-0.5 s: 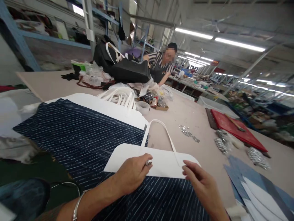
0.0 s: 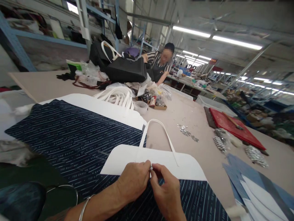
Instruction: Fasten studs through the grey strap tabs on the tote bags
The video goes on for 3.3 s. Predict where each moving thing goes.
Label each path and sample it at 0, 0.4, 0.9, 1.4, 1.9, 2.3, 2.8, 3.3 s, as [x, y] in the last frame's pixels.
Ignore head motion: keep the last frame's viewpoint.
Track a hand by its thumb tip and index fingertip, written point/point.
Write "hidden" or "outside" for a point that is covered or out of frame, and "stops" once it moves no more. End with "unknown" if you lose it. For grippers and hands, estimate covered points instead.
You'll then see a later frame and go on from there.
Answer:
small metal stud: [151, 168] [152, 170] [176, 176] [170, 183] [164, 181] stops
left hand: [147, 171]/[148, 175] [148, 172]/[149, 172] [152, 156]/[152, 156] [154, 150]/[152, 150] [153, 154]/[152, 150] [158, 160]/[160, 161] [160, 165]/[162, 170] [163, 164]/[161, 170]

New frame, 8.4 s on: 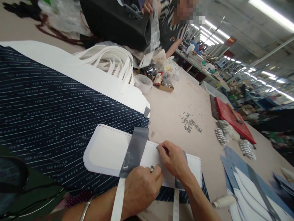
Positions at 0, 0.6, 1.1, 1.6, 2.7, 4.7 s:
navy and white tote bag panel with strap: [145, 157] [146, 159] [147, 164] [147, 164] [142, 165] [144, 159]
white-handled hand tool: [224, 201] [224, 201] [224, 201] [243, 216] [170, 148] [151, 132]
left hand: [157, 181]/[159, 180] [157, 180]/[159, 179] outside [122, 179]/[131, 179] [146, 156]/[156, 149] [145, 156]/[151, 153]
right hand: [161, 147]/[160, 151] [160, 147]/[160, 146] [220, 207]/[206, 186] [239, 211]/[238, 204] [190, 138]/[188, 141] [141, 123]/[140, 133]

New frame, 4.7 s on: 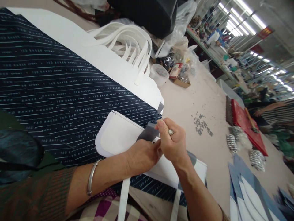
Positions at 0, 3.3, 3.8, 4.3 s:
navy and white tote bag panel with strap: [149, 153] hidden hidden [256, 195]
navy and white tote bag panel with strap: [76, 83] [94, 94] [95, 84] [141, 149]
white-handled hand tool: [168, 133] hidden hidden [209, 157]
left hand: [155, 153]/[160, 151] [104, 50]/[100, 41] [104, 36]/[99, 33] [142, 110]/[135, 111]

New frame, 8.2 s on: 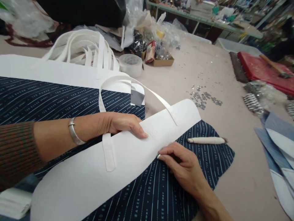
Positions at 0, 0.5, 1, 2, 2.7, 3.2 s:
navy and white tote bag panel with strap: [138, 172] [140, 168] [141, 164] [137, 168] [160, 164] [157, 160]
small metal stud: [159, 155] [162, 149] [161, 146] [162, 164] hidden hidden
right hand: [161, 156]/[160, 157] [164, 154]/[161, 155] [159, 153]/[165, 156] [209, 146]/[203, 138] [219, 156]/[210, 150] [171, 149]/[173, 149]

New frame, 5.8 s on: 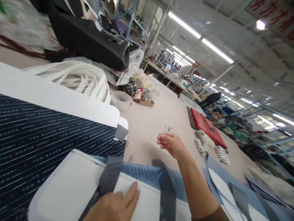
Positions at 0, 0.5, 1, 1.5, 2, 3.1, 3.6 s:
navy and white tote bag panel with strap: [119, 193] [124, 205] [124, 208] [122, 211] [124, 210] [128, 210] [124, 205]
white-handled hand tool: [207, 200] [207, 200] [207, 200] [207, 200] [207, 200] [166, 190] [159, 188]
small metal washer: [159, 136] [150, 171] [143, 185] [140, 185] [142, 184] [141, 189] hidden
left hand: [123, 205]/[137, 191] [125, 209]/[139, 193] [127, 208]/[139, 194] [126, 211]/[137, 197] [127, 209]/[138, 197] [128, 210]/[140, 195] [128, 213]/[141, 194]
right hand: [159, 135]/[157, 138] [151, 176]/[151, 172] [143, 187]/[143, 189] [141, 186]/[141, 190] [145, 186]/[146, 183] [190, 176]/[188, 184] [181, 172]/[180, 184]

